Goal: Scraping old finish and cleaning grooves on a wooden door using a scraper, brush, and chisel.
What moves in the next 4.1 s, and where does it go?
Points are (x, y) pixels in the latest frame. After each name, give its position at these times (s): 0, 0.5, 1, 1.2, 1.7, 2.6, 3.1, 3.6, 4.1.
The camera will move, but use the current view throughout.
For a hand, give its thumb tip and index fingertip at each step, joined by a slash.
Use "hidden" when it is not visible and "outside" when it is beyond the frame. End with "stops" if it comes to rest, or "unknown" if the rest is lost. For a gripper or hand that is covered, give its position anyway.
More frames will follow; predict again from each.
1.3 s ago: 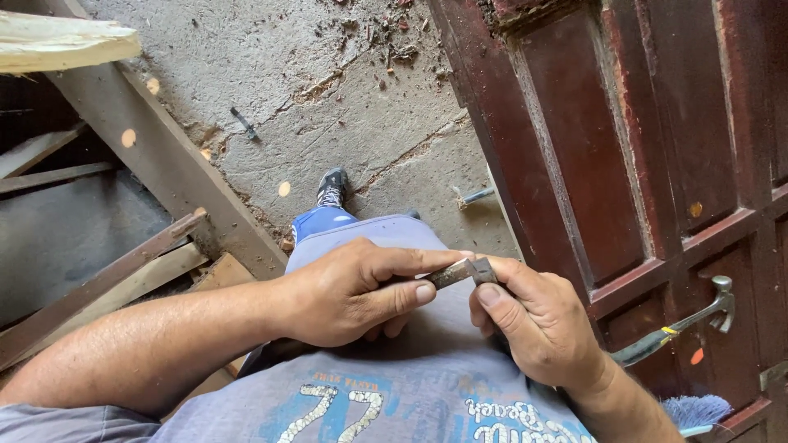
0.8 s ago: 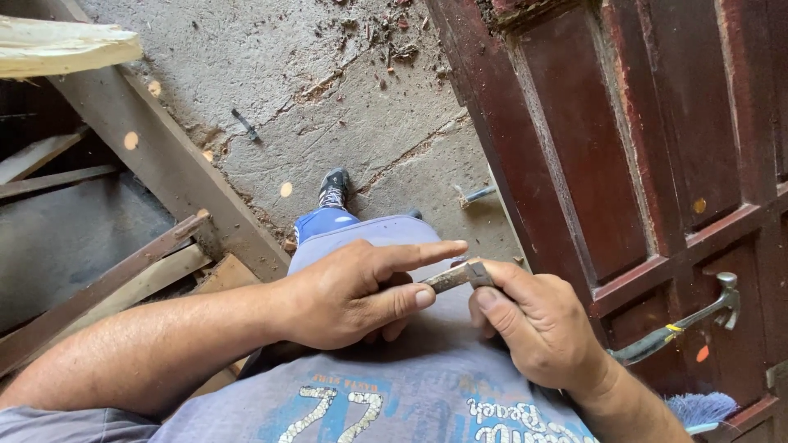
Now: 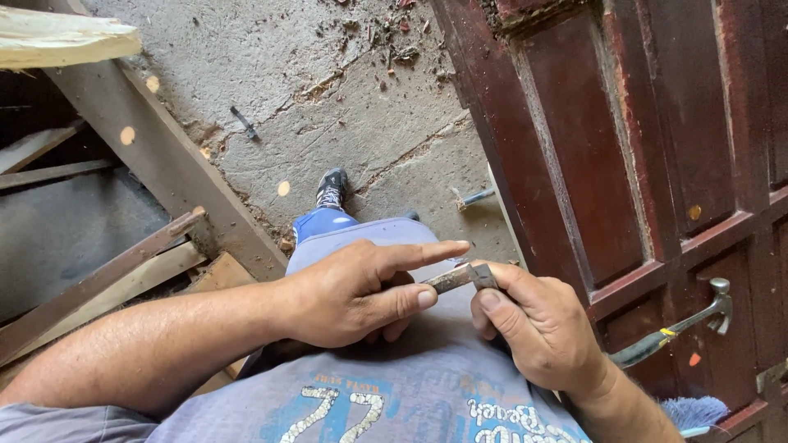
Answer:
chisel with a wooden handle: (426, 287) (372, 241) (452, 266) (450, 273) (437, 282) (433, 291) (435, 288) (435, 286) (440, 283)
metal scraper with a black handle: (485, 283) (523, 309) (532, 276) (520, 285) (508, 299) (503, 312) (503, 308) (505, 308) (510, 302)
left hand: (430, 295)/(470, 245) (377, 244)/(401, 221) (417, 309)/(453, 241) (416, 315)/(450, 253) (404, 328)/(435, 272) (399, 332)/(432, 280) (401, 328)/(435, 278) (400, 325)/(437, 276) (406, 322)/(441, 271)
right hand: (487, 294)/(465, 273) (517, 275)/(495, 256) (538, 242)/(518, 228) (533, 241)/(506, 218) (522, 259)/(483, 222) (508, 270)/(485, 282) (509, 266)/(486, 294) (509, 264)/(485, 275) (515, 262)/(494, 290)

